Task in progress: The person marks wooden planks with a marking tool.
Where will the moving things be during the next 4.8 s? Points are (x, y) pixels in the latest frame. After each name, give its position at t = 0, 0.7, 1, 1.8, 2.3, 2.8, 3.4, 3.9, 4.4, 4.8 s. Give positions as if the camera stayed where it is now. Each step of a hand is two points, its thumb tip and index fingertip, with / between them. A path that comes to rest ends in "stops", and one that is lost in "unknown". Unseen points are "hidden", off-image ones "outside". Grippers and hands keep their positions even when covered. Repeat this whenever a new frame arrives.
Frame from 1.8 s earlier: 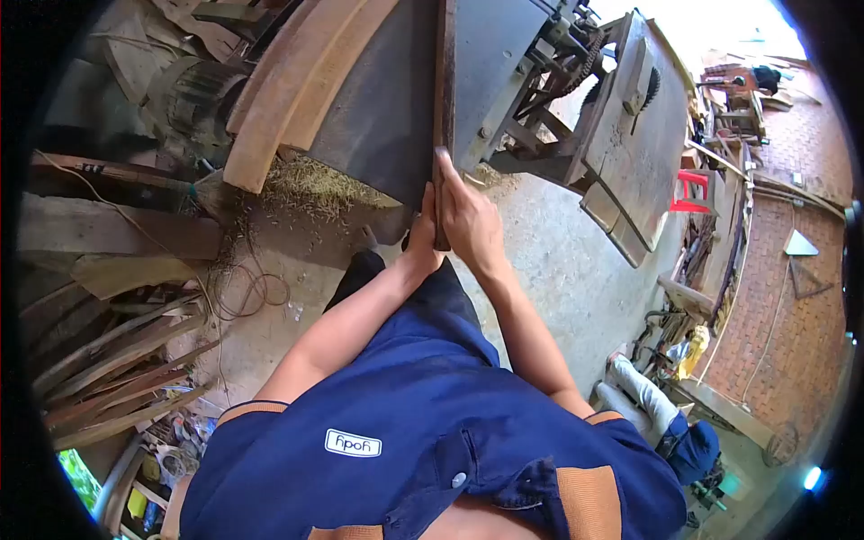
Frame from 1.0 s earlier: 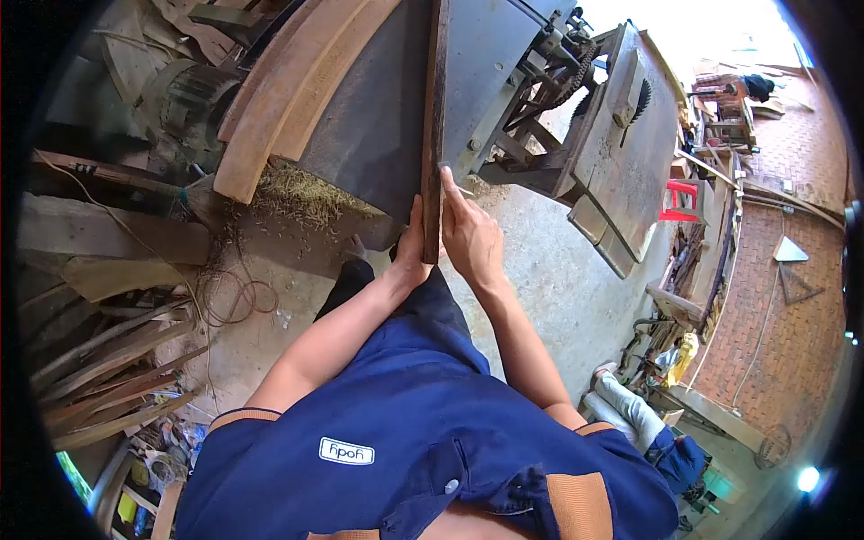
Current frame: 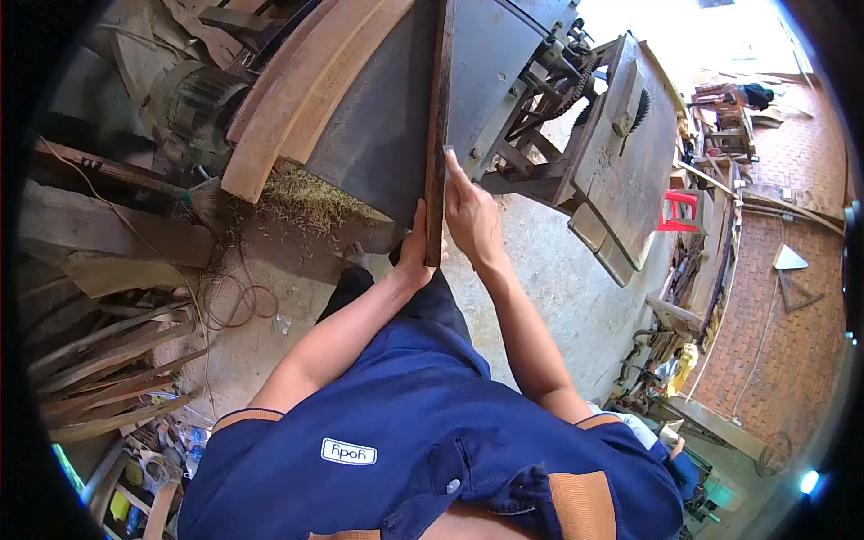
narrow dark wooden plank: (439, 108) (442, 105) (443, 107) (445, 101) (445, 101) (444, 98) (450, 133) (454, 156) (454, 153) (450, 138)
metal blade marking tool: (448, 151) (447, 168) (444, 149) (449, 153) (451, 139) (454, 102) (467, 188) (467, 222) (465, 181) (459, 151)
left hand: (417, 201)/(433, 221) (421, 199)/(444, 201) (423, 200)/(443, 202) (424, 198)/(439, 199) (423, 198)/(439, 201) (421, 197)/(440, 205) (435, 242)/(451, 272) (445, 190)/(471, 214) (444, 186)/(473, 204) (443, 186)/(469, 193)
right hand: (452, 178)/(451, 146) (449, 195)/(448, 163) (448, 180)/(448, 150) (452, 184)/(451, 152) (456, 169)/(455, 138) (455, 124)/(455, 98) (447, 214)/(473, 166) (465, 258)/(473, 224) (464, 218)/(467, 183) (463, 182)/(461, 154)

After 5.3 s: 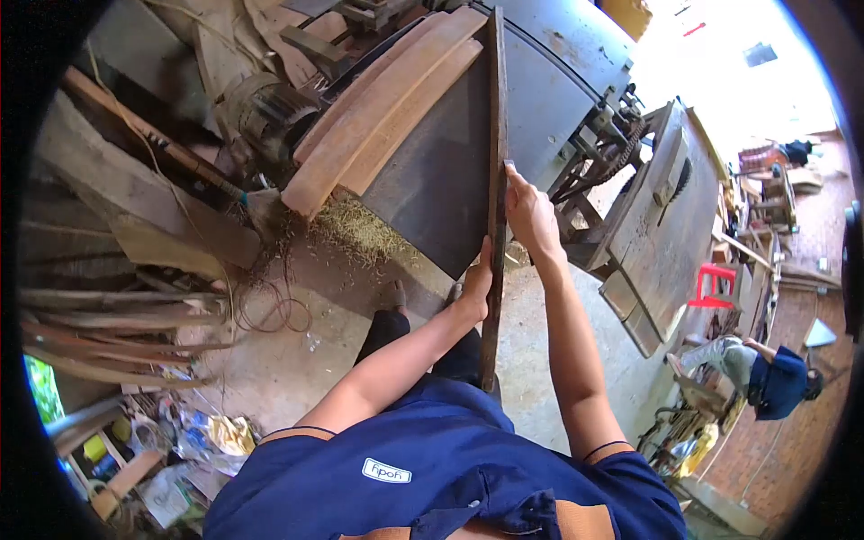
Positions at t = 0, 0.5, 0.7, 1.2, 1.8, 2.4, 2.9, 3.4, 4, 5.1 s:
narrow dark wooden plank: (497, 182) (501, 181) (497, 180) (497, 177) (477, 170) (437, 173) (434, 179) (445, 164) (453, 154) (460, 144)
metal blade marking tool: (509, 165) (510, 171) (507, 135) (506, 135) (527, 120) (443, 204) (451, 153) (497, 111) (512, 97) (526, 67)
left hand: (483, 240)/(497, 272) (520, 254)/(509, 257) (515, 253)/(506, 248) (508, 258)/(506, 256) (481, 257)/(474, 258) (414, 268)/(394, 249) (389, 239)/(379, 221) (398, 236)/(386, 225) (399, 238)/(380, 224) (413, 234)/(387, 225)
right hand: (512, 188)/(510, 165) (515, 193)/(509, 171) (510, 156)/(505, 138) (508, 155)/(506, 141) (523, 128)/(525, 115) (469, 221)/(451, 200) (472, 180)/(454, 152) (511, 139)/(502, 107) (525, 118)/(514, 95) (535, 85)/(525, 65)

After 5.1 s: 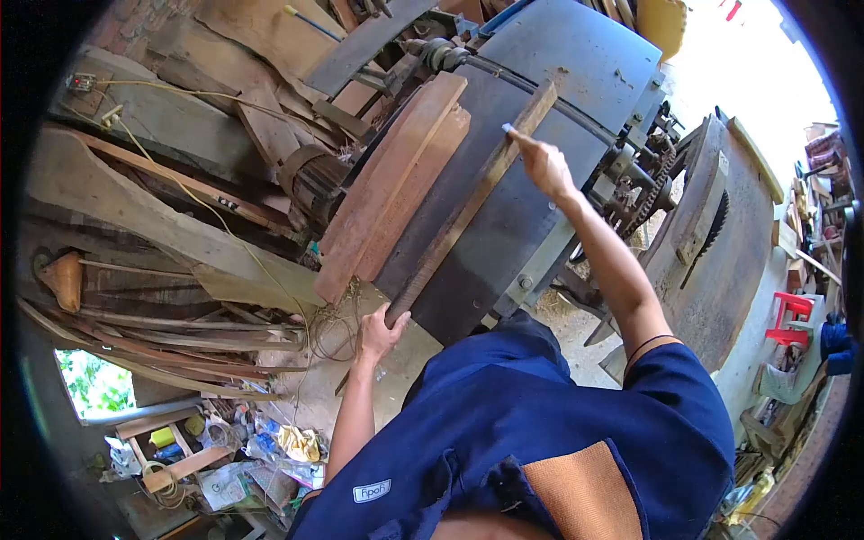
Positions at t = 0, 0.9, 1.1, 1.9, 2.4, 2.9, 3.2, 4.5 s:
narrow dark wooden plank: (456, 224) (465, 217) (460, 221) (462, 220) (466, 216) (466, 217) (456, 207) hidden
metal blade marking tool: (510, 131) (533, 101) (528, 110) (533, 89) (546, 90) (570, 86) (567, 135) hidden
left hand: (410, 314)/(395, 303) (409, 315)/(390, 307) (410, 314)/(390, 308) (411, 314)/(394, 309) (412, 312)/(396, 311) (409, 314)/(390, 305) (415, 318)/(401, 325) unknown
right hand: (524, 150)/(509, 130) (544, 120)/(530, 100) (544, 127)/(528, 109) (544, 106)/(533, 88) (564, 105)/(555, 88) (575, 95)/(572, 82) (569, 153)/(572, 129) unknown

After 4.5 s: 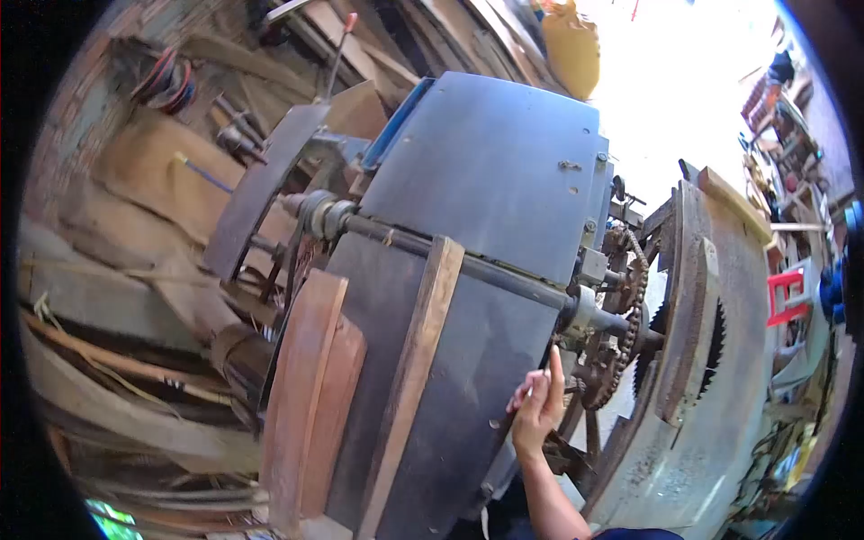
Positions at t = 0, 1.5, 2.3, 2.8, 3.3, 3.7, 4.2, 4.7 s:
wide weathered wooden plank: hidden hidden hidden hidden (264, 490) (264, 490) (258, 491) (211, 525)

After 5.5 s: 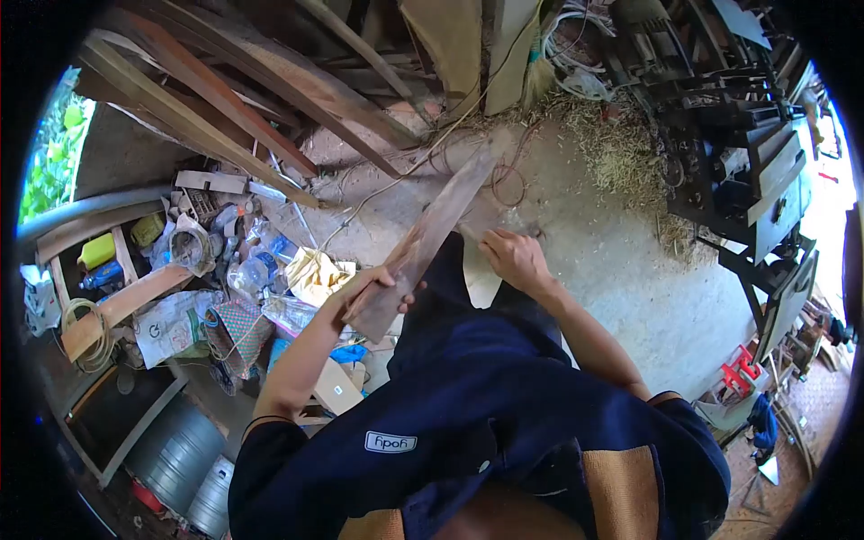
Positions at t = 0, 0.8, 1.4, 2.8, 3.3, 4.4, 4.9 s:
wide weathered wooden plank: (432, 232) (674, 252) (767, 213) (768, 193) (774, 199) (780, 202) (781, 205)
left hand: (390, 281)/(421, 270) (616, 413)/(608, 376) (751, 254)/(736, 242) (747, 238)/(736, 210) (748, 236)/(741, 226) (756, 233)/(749, 227) (753, 239)/(749, 231)
right hand: (483, 248)/(487, 244) (716, 246)/(699, 232) (796, 227)/(789, 218) (778, 217)/(783, 205) (767, 233)/(772, 216) stops

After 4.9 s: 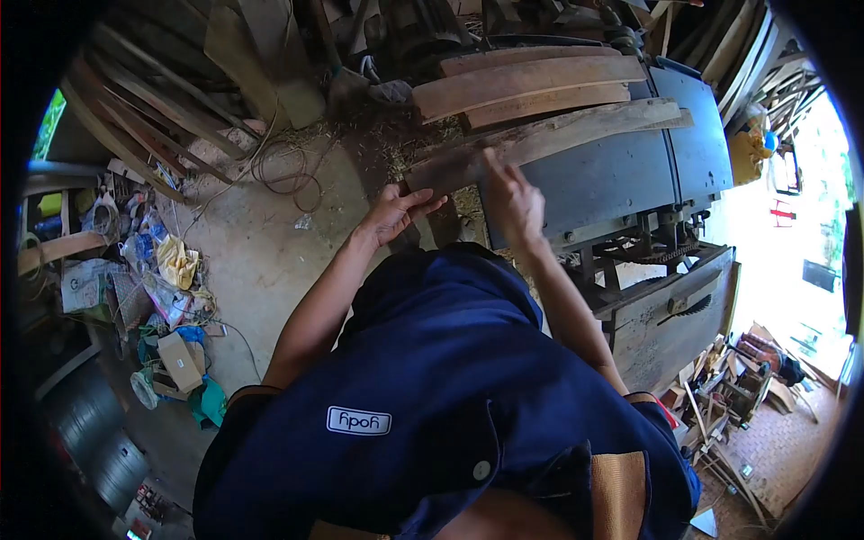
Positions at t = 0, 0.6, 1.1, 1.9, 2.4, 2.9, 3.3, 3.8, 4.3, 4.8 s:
metal blade marking tool: (487, 155) (512, 143) (470, 156) (433, 171) (483, 156) (440, 175) (455, 159) (470, 165) (509, 163) (553, 189)
wide weathered wooden plank: (543, 139) (540, 139) (542, 141) (536, 147) (537, 145) (535, 144) (533, 143) (532, 148) (532, 149) (557, 171)
left hand: (429, 189)/(436, 183) (425, 194)/(432, 188) (425, 197)/(433, 194) (428, 205)/(435, 200) (428, 206)/(436, 201) (427, 205)/(435, 202) (426, 206)/(435, 199) (426, 213)/(437, 204) (426, 206)/(434, 204) (489, 228)/(488, 235)
right hand: (502, 181)/(495, 149) (504, 180)/(504, 148) (477, 188)/(474, 157) (448, 198)/(443, 166) (485, 186)/(479, 153) (465, 195)/(454, 166) (460, 197)/(448, 162) (482, 191)/(476, 160) (502, 183)/(514, 159) (542, 205)/(549, 197)

